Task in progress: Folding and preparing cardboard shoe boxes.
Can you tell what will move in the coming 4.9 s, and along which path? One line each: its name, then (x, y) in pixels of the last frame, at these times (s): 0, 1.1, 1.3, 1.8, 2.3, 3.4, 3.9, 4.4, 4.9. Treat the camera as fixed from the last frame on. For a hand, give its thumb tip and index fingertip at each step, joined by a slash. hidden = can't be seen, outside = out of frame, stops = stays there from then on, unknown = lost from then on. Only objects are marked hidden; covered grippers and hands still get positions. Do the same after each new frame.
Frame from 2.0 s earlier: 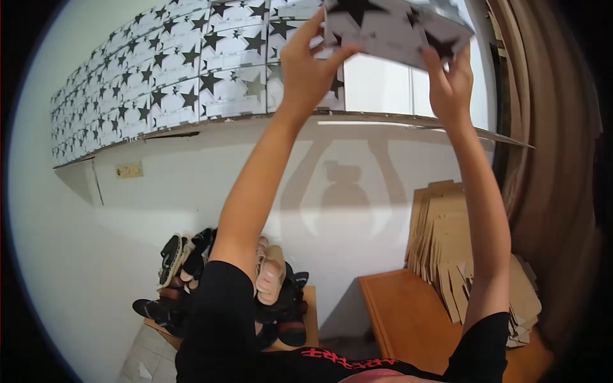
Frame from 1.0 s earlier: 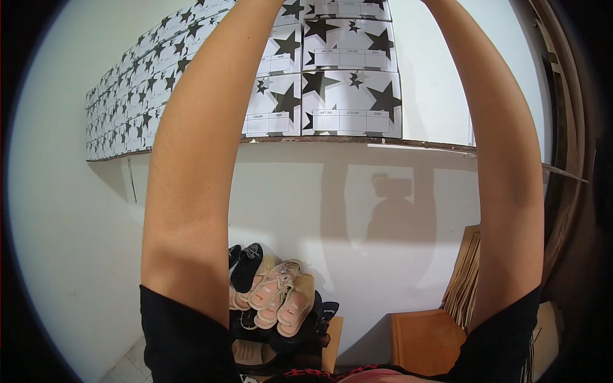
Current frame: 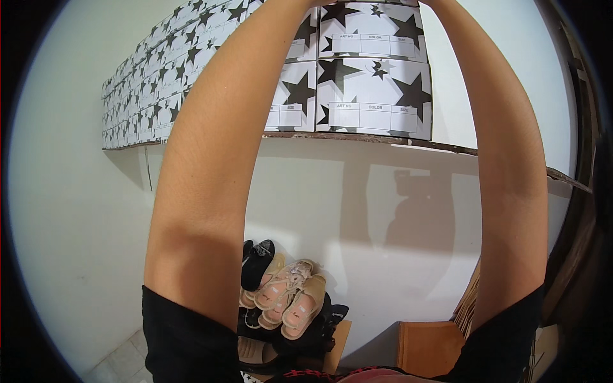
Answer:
left hand: outside (446, 254)/(472, 182) (495, 344)/(500, 339) unknown
right hand: outside (511, 262)/(524, 230) (501, 382)/(518, 360) unknown

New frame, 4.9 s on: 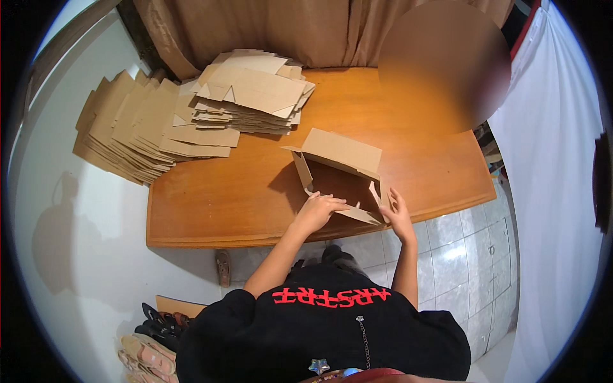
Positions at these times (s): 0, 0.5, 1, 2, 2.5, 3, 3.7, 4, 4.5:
brown cardboard shoe box: (339, 174) (354, 179) (356, 174) (356, 179) stops
left hand: (331, 212)/(347, 207) (329, 200)/(323, 186) (317, 194)/(292, 182) (337, 206)/(299, 171) (345, 208)/(320, 176) (359, 208)/(347, 178) (359, 205)/(341, 175) unknown
right hand: (383, 204)/(392, 188) (399, 196)/(403, 190) (409, 187)/(416, 178) (393, 168)/(394, 147) (389, 185)/(387, 168) (425, 173)/(415, 173) (372, 179)/(386, 155) (372, 180)/(385, 157) (367, 178)/(388, 154)

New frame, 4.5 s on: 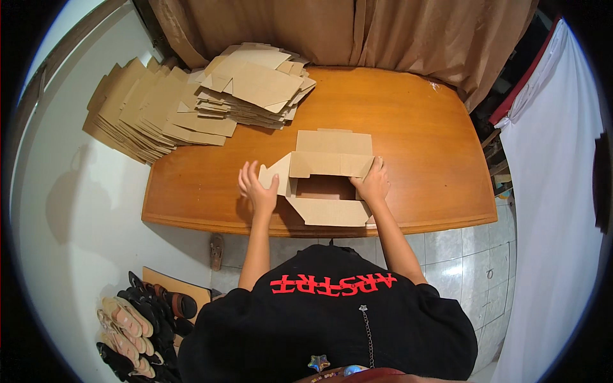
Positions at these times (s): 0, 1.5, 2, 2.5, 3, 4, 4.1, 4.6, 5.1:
brown cardboard shoe box: (330, 179) (333, 173) (334, 173) (332, 172) (325, 154) (322, 165) (323, 164) (326, 164) (335, 164)
left hand: (278, 177)/(258, 164) (316, 195)/(311, 183) (311, 181)/(293, 162) (300, 188)/(289, 183) (301, 169)/(278, 153) (319, 201)/(306, 182) (302, 189)/(281, 172) (297, 170)/(279, 154) (311, 180)/(292, 164)
right hand: (353, 180)/(379, 158) (365, 166)/(377, 158) (354, 182)/(373, 159) (357, 173)/(381, 158) (364, 167)/(382, 156) (363, 170)/(374, 162) (366, 170)/(376, 162) (356, 179)/(371, 163) (354, 187)/(362, 172)

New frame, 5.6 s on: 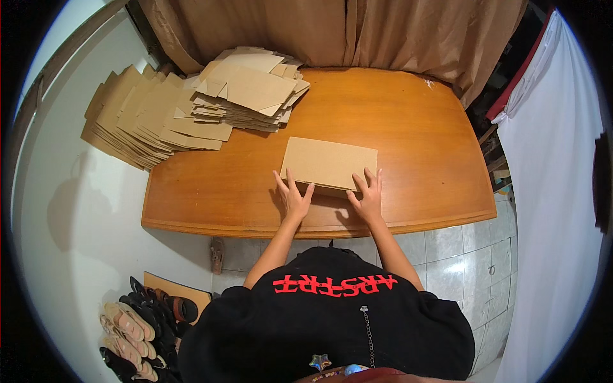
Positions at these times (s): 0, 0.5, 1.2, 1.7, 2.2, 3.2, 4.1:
brown cardboard shoe box: (329, 165) (319, 173) (241, 165) hidden hidden hidden hidden
left hand: (312, 185)/(288, 168) (294, 174)/(273, 168) (277, 224)/(242, 207) unknown
right hand: (350, 192)/(356, 177) (351, 199)/(366, 180) (290, 208)/(290, 165) (36, 150)/(42, 90) unknown

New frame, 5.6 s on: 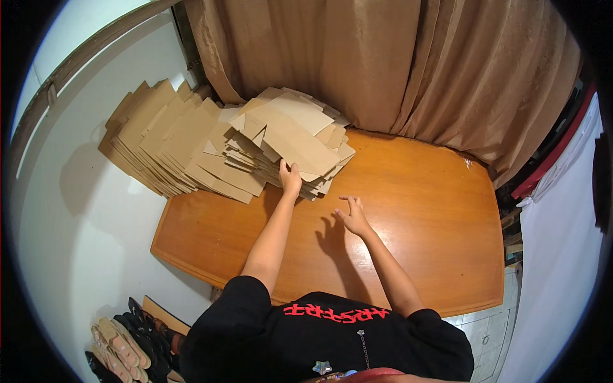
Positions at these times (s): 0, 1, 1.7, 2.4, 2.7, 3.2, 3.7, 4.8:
brown cardboard shoe box: (292, 144) (396, 229) (354, 251) (355, 259) (354, 254) (349, 245) (348, 244) (347, 253)
left hand: (294, 164)/(291, 161) (351, 266)/(350, 262) (299, 246)/(293, 244) (301, 277)/(297, 261) (305, 264)/(304, 261) (302, 258)/(305, 257) (300, 253)/(296, 252) (325, 281)/(308, 236)
right hand: (336, 211)/(341, 198) (400, 234)/(402, 235) (412, 266)/(410, 265) (398, 273)/(396, 274) (393, 270)/(387, 272) (394, 266)/(389, 262) (392, 263)/(392, 261) (393, 260)/(397, 248)

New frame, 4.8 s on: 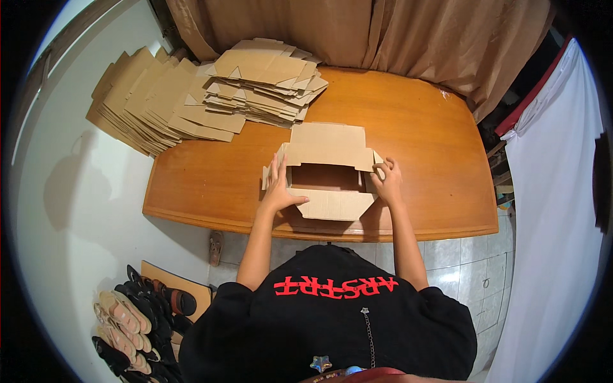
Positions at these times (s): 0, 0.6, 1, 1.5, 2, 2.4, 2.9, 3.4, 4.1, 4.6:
brown cardboard shoe box: (328, 172) (331, 171) (328, 171) (329, 171) (330, 170) (329, 169) (333, 169) (331, 164) (332, 165) (342, 144)
left hand: (308, 200)/(286, 157) (324, 197)/(318, 172) (327, 192)/(315, 165) (300, 180)/(285, 161) (305, 179)/(297, 161) (315, 189)/(309, 172) (309, 213)/(308, 191) (310, 164)/(295, 152) (302, 177)/(290, 173) (317, 162)/(295, 143)
right hand: (375, 177)/(377, 164) (403, 165)/(397, 163) (355, 167)/(371, 149) (353, 172)/(371, 151) (349, 170)/(370, 148) (349, 168)/(371, 148) (360, 154)/(373, 149) (354, 165)/(371, 149) (361, 166)/(378, 158) (379, 155)/(394, 150)

